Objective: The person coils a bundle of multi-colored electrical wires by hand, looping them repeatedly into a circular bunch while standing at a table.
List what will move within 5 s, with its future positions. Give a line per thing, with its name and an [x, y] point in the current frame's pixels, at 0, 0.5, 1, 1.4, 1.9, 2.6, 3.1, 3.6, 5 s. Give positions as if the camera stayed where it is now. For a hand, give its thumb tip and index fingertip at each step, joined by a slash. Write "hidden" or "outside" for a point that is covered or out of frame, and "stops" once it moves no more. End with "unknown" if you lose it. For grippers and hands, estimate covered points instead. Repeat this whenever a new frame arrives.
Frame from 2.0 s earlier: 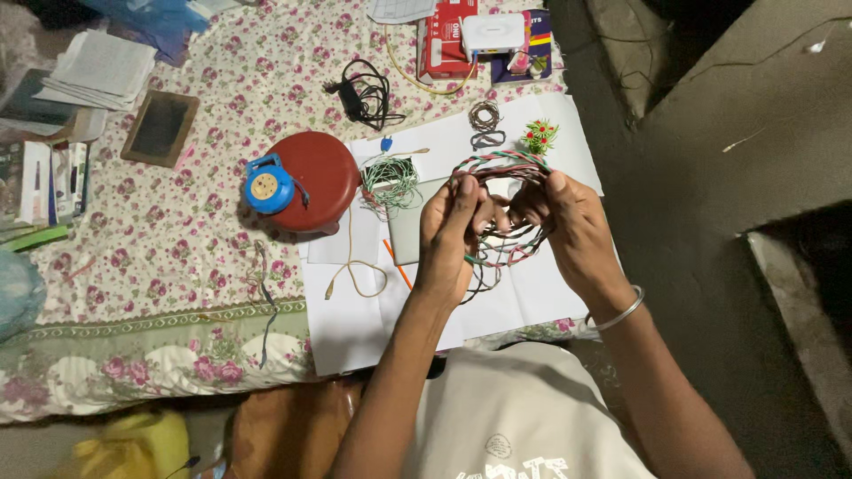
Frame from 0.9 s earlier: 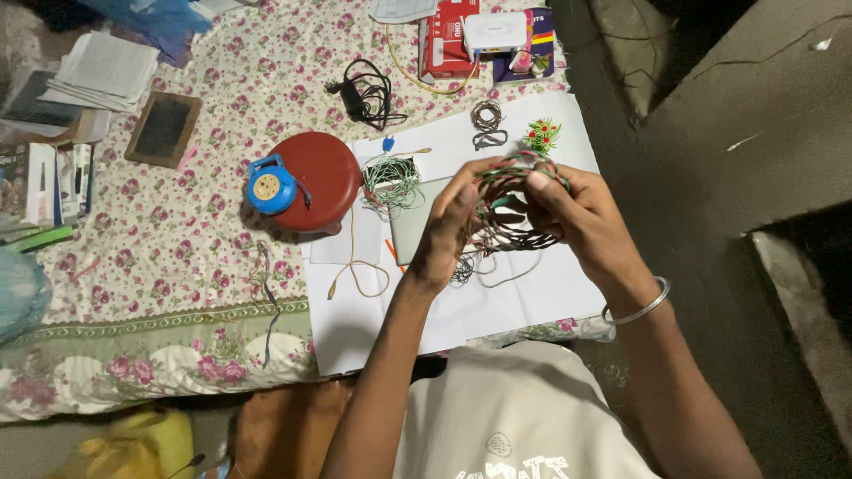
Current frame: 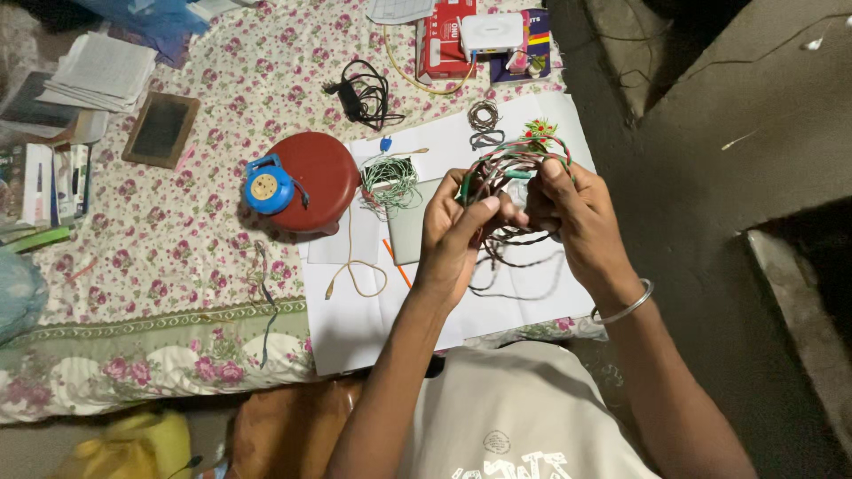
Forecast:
coil of multi-colored twisted wires: [514, 197] [503, 227] [508, 237] [515, 246] [580, 183] [675, 157] [549, 224] [544, 217] [494, 243]
left hand: [493, 201]/[492, 184] [486, 192]/[479, 197] [488, 176]/[479, 163] [473, 178]/[481, 184] [480, 255]/[477, 240] [429, 270]/[427, 262] [516, 225]/[524, 169] [523, 232]/[520, 214] [476, 187]/[474, 181]
right hand: [555, 163]/[555, 198] [563, 213]/[526, 159] [498, 208]/[493, 229] [504, 205]/[516, 234] [650, 122]/[636, 172] [781, 104]/[728, 149] [577, 166]/[575, 201] [590, 160]/[590, 202] [491, 225]/[486, 220]

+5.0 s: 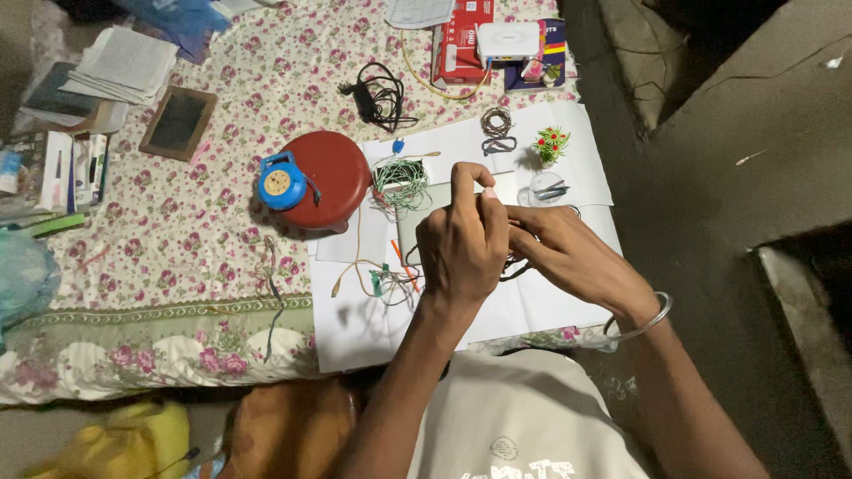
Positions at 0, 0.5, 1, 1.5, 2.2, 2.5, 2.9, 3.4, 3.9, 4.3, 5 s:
coil of multi-colored twisted wires: [506, 245] [512, 234] [488, 230] [505, 231] [511, 227] [512, 204] [487, 209] [508, 215] [506, 226] [505, 220] [511, 236]
left hand: [492, 188]/[489, 182] [492, 209]/[506, 219] [429, 192]/[462, 213] [489, 185]/[493, 171] [495, 210]/[504, 206] [492, 205]/[498, 203] [446, 183]/[459, 209] [501, 169]/[492, 186] [487, 193]/[499, 189] [462, 186]/[481, 206] [548, 210]/[494, 151]
right hand: [504, 227]/[499, 222] [523, 195]/[531, 221] [523, 207]/[498, 208] [504, 222]/[497, 227] [522, 197]/[528, 217] [545, 176]/[537, 191] [520, 204]/[493, 190] [505, 219]/[488, 187] [518, 195]/[507, 208] [526, 189]/[510, 205] [519, 227]/[493, 201]

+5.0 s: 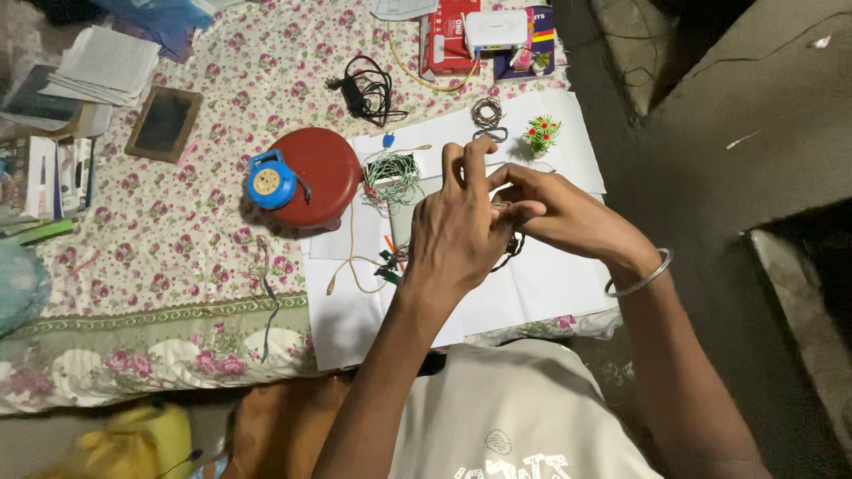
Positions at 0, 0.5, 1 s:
coil of multi-colored twisted wires: [503, 232] [493, 242] [496, 202]
left hand: [538, 203]/[483, 146] [510, 195]/[498, 145] [492, 209]/[491, 192]
right hand: [511, 222]/[484, 196] [495, 207]/[484, 213] [542, 171]/[522, 187]

